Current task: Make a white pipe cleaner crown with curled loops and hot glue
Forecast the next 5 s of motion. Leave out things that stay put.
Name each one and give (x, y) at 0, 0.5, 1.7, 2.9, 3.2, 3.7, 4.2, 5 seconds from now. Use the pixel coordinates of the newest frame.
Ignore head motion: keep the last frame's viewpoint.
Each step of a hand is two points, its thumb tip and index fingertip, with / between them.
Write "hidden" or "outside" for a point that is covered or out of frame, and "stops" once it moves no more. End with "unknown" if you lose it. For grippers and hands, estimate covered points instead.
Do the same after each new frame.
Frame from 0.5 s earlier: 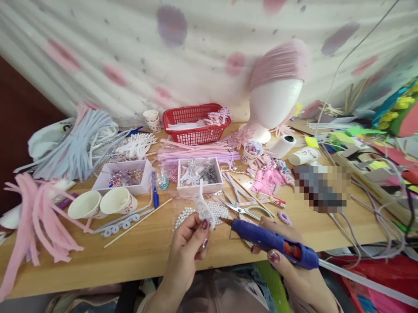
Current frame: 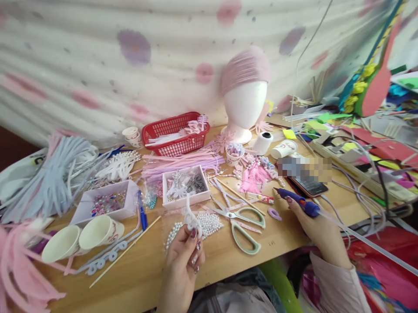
curled white pipe cleaner: (191, 219) (195, 219) (180, 224) (177, 222) (177, 222) (178, 221) (182, 223) (187, 222)
left hand: (199, 232)/(196, 240) (198, 219)/(196, 216) (186, 236)/(192, 227) (185, 231)/(189, 236) (185, 232)/(188, 236) (183, 230)/(188, 235) (183, 231)/(189, 239) (150, 226)/(165, 230)
right hand: (286, 197)/(291, 206) (290, 264)/(294, 268) (205, 226)/(205, 219) (197, 225)/(207, 234) (196, 225)/(204, 234) (198, 229)/(201, 244) (201, 230)/(204, 250) (202, 219)/(206, 237)

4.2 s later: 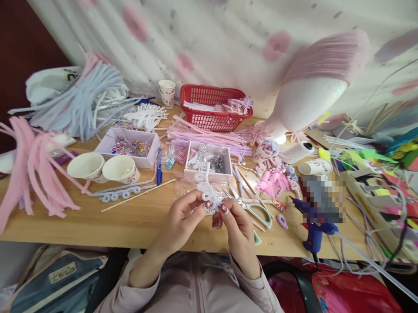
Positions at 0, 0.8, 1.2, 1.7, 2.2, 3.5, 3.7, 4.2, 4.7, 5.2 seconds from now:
curled white pipe cleaner: (207, 193) (211, 195) (209, 194) (214, 211) (213, 211) (213, 216) (212, 217) (211, 216) (210, 217) (204, 213)
left hand: (210, 201)/(212, 210) (180, 183)/(187, 193) (191, 197)/(199, 210) (192, 209)/(194, 223) (199, 215)/(200, 210) (191, 216)/(201, 216) (191, 216)/(199, 216) (191, 216)/(197, 217) (191, 216)/(196, 219) (182, 212)/(189, 210)
right hand: (224, 207)/(220, 224) (231, 197)/(227, 214) (224, 198)/(221, 215) (203, 218)/(208, 217) (209, 211)/(212, 221) (205, 222)/(213, 224) (204, 222)/(213, 225) (203, 222)/(211, 226) (204, 220)/(210, 227) (208, 218)/(205, 216)

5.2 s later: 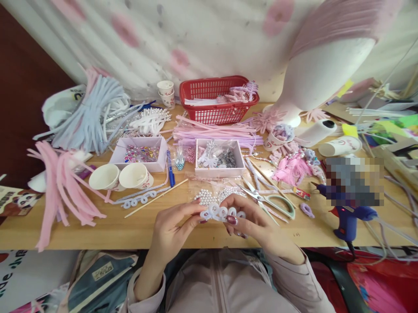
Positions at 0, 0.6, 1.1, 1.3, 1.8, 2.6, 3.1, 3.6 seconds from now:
curled white pipe cleaner: (221, 212) (187, 219) (186, 222) (183, 216) (180, 213) stops
curled white pipe cleaner: (139, 200) (139, 200) (139, 200) (139, 200) (139, 199) (221, 245) (229, 234) (224, 229)
left hand: (199, 213)/(205, 210) (141, 228)/(145, 221) (146, 219)/(150, 216) (126, 210)/(125, 201) (136, 199)/(139, 200) (225, 226)/(227, 227) (229, 219)/(229, 218) (225, 209)/(223, 212)
right hand: (226, 216)/(222, 214) (193, 220)/(195, 226) (204, 234)/(198, 226) (200, 225)/(195, 220) (227, 217)/(232, 234) (237, 229)/(232, 225) (240, 216)/(236, 211) (234, 208)/(229, 207)

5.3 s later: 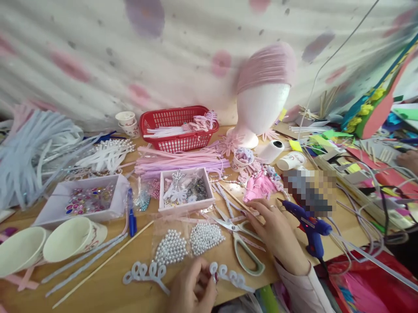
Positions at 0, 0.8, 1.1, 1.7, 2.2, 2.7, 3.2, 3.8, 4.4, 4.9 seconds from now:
plain white pipe cleaner: (234, 205) (246, 183) (243, 238) (239, 284) (223, 284) (227, 309) outside outside outside outside
right hand: (250, 210)/(246, 209) (273, 199)/(263, 199) (283, 253)/(269, 238) (270, 286)/(258, 286) outside (288, 249)/(276, 242) (282, 234)/(277, 228) (245, 241)/(239, 240) outside outside

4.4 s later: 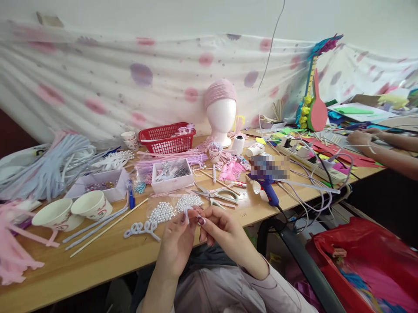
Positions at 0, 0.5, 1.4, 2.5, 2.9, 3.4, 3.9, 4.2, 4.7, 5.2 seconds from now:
plain white pipe cleaner: (188, 217) (186, 221) (193, 241) (172, 218) (175, 212) (174, 218) (178, 216) (177, 211) (176, 204) (193, 223)
left hand: (188, 216)/(194, 215) (184, 215)/(188, 214) (178, 216)/(187, 220) (171, 217)/(174, 215) (173, 217)/(176, 213) (168, 218)/(181, 214) (173, 219)/(184, 213) (175, 215)/(181, 204) (180, 204)/(183, 201) (168, 217)/(179, 211)
right hand: (199, 218)/(199, 224) (190, 219)/(188, 226) (183, 222)/(185, 231) (175, 224)/(174, 236) (179, 221)/(185, 239) (180, 219)/(184, 235) (181, 215)/(186, 233) (178, 224)/(186, 231) (181, 214)/(180, 223) (185, 212)/(180, 224)

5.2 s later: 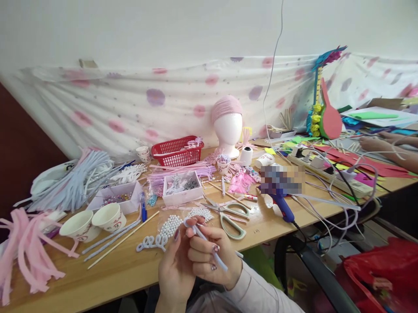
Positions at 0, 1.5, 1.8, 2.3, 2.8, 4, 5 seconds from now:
plain white pipe cleaner: (204, 238) (187, 229) (187, 224) (200, 258) (204, 246) (205, 241) (212, 239)
left hand: (179, 232)/(189, 226) (190, 235)/(192, 218) (187, 227)/(190, 218) (182, 235)/(198, 230) (195, 243)/(200, 226) (209, 249)/(217, 232) (190, 225)/(203, 217)
right hand: (195, 227)/(190, 240) (187, 234)/(195, 245) (191, 238)/(185, 242) (196, 241)/(195, 251) (195, 241)/(206, 247) (204, 243)/(206, 240) (201, 232)/(200, 224)

